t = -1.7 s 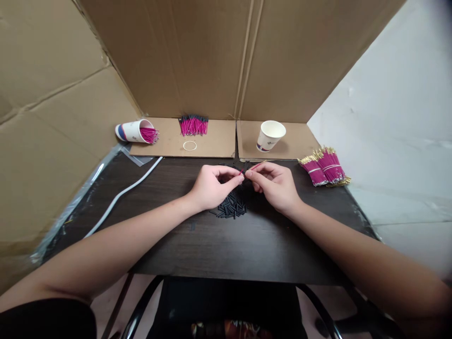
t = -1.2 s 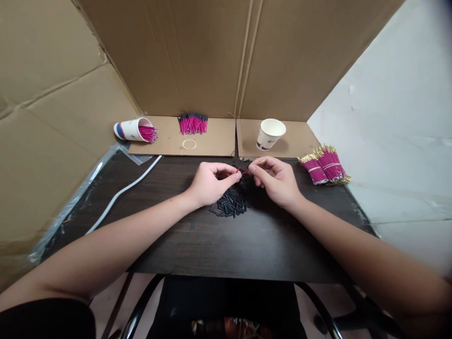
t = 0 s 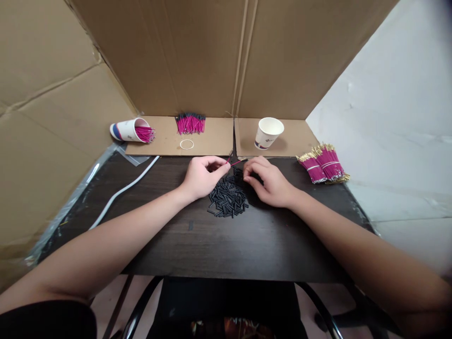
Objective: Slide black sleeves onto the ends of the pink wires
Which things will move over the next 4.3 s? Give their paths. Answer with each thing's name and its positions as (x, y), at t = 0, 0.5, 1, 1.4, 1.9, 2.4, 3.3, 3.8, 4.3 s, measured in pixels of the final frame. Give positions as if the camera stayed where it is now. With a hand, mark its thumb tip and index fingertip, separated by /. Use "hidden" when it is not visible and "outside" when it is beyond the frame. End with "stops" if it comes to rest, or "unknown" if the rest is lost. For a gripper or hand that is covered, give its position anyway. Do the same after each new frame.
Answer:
pink wire with metal terminal: (237, 163) (239, 165) (240, 167) (240, 168) (240, 170) (240, 170) (239, 170) (239, 162) (247, 164)
single black sleeve: hidden (251, 160) (249, 164) (248, 166) (247, 168) (247, 169) (245, 169) (246, 161) (253, 157)
left hand: (231, 167)/(230, 168) (232, 168)/(230, 168) (233, 169)/(232, 169) (233, 170)/(232, 172) (234, 170)/(233, 172) (233, 171)/(233, 172) (233, 172)/(233, 172) (234, 166)/(232, 166) (244, 172)/(242, 173)
right hand: (246, 178)/(248, 182) (252, 162)/(250, 161) (250, 164)/(248, 163) (248, 166)/(248, 163) (248, 167)/(249, 164) (247, 168)/(248, 166) (246, 168)/(247, 166) (244, 169)/(246, 161) (242, 171)/(242, 169)

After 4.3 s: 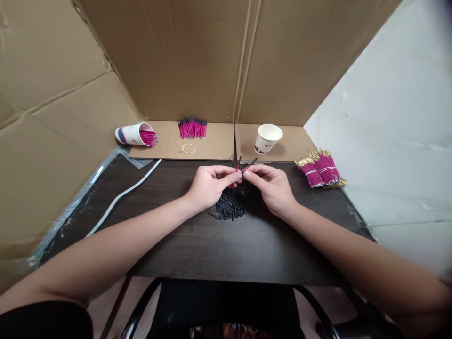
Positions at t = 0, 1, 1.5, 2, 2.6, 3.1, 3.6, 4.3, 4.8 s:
single black sleeve: (254, 161) (239, 157) hidden hidden hidden hidden hidden hidden hidden
right hand: (243, 174)/(243, 173) (240, 178)/(243, 179) (236, 186)/(235, 187) (235, 187)/(233, 190) (238, 184)/(237, 187) (251, 164)/(251, 170) (250, 163)/(251, 169) (248, 170)/(249, 176) (244, 180)/(243, 184)

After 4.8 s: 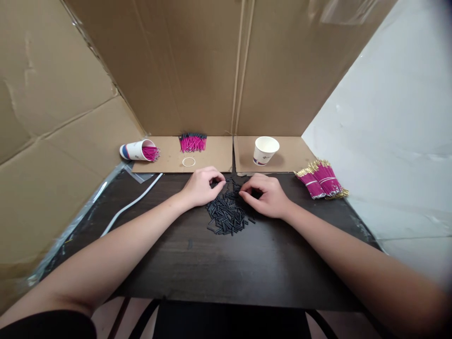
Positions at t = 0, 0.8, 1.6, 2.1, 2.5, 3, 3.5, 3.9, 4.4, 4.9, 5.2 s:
pile of black sleeves: (229, 209) (229, 209) (229, 209) (236, 206) (243, 205) (240, 195) (244, 196) (235, 197) (241, 194) (245, 191) (244, 190)
left hand: (224, 182)/(224, 184) (228, 180)/(230, 180) (218, 224)/(201, 222) (222, 245)/(231, 237) (234, 204)/(234, 202) (226, 185)/(233, 177) (240, 203)/(249, 184) (212, 178)/(209, 184) (222, 186)/(214, 181) (238, 199)/(240, 189) (233, 192)/(235, 184)
right hand: (243, 193)/(242, 196) (257, 183)/(254, 181) (269, 216)/(282, 215) (255, 215)/(256, 216) (256, 208)/(257, 210) (285, 273)/(237, 263) (274, 260)/(237, 254) (265, 231)/(238, 222) (274, 256)/(233, 243) (264, 239)/(230, 222) (268, 230)/(234, 216)

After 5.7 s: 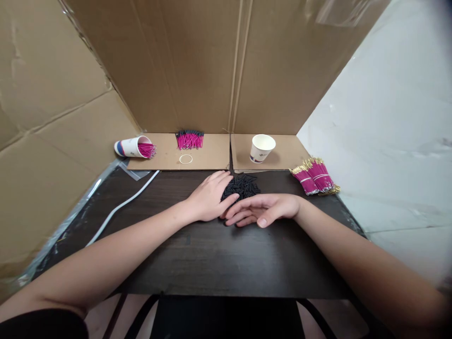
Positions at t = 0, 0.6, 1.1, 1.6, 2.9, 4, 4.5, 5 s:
left hand: (237, 196)/(233, 179) (237, 196)/(236, 178) (240, 204)/(243, 179) (240, 198)/(241, 170) (244, 203)/(243, 174) stops
right hand: (261, 229)/(230, 218) (255, 222)/(231, 213) (261, 209)/(244, 205) (256, 190)/(252, 190) (252, 180)/(246, 173) (259, 176)/(255, 174) (262, 173)/(259, 175) (256, 176)/(252, 176)

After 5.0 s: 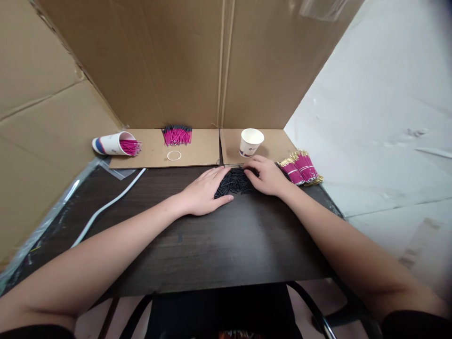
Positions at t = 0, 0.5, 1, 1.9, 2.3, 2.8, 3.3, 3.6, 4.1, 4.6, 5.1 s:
pile of black sleeves: (235, 183) (232, 184) (229, 185) (221, 195) (219, 193) (218, 189) (219, 180) (224, 183) (218, 185) (227, 183) (230, 179)
left hand: (234, 198)/(233, 170) (234, 198)/(234, 170) (240, 193)/(237, 165) (229, 176)/(226, 159) (231, 176)/(230, 161) (229, 173)/(231, 160) (232, 187)/(227, 164) (237, 210)/(230, 165) (224, 212)/(229, 161) (234, 210)/(232, 161) (230, 201)/(231, 162)
right hand: (246, 171)/(242, 170) (239, 173)/(235, 171) (230, 174)/(227, 169) (215, 211)/(212, 169) (213, 200)/(208, 176) (221, 185)/(211, 172) (229, 190)/(222, 171) (229, 198)/(222, 167) (216, 203)/(213, 166) (221, 185)/(215, 168) (235, 180)/(230, 162)

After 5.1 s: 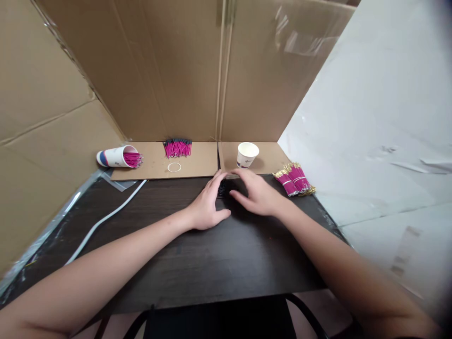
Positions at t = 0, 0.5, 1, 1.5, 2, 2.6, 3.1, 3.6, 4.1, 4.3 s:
thick bundle of pink wires: (297, 179) (296, 176) (301, 169) (232, 210) (220, 215) (220, 220) (219, 220) (207, 194) (198, 180) (199, 180)
white rubber band: (299, 179) (301, 174) (303, 169) (232, 211) (220, 215) (218, 222) (223, 227) (238, 212) (249, 183) (271, 166)
left hand: (229, 212)/(229, 174) (226, 201)/(223, 179) (223, 195)/(220, 177) (226, 203)/(230, 194) (224, 202)/(215, 204) (224, 207)/(215, 211) (224, 213)/(216, 211) (211, 196)/(209, 196) (210, 186)/(196, 192) (210, 186)/(195, 192)
right hand: (234, 191)/(228, 174) (286, 182)/(299, 181) (294, 171)/(303, 177) (223, 215)/(231, 212) (231, 208)/(223, 212) (228, 219)/(225, 220) (237, 228)/(242, 230) (243, 214)/(246, 216) (251, 184)/(254, 184) (270, 166)/(278, 160)

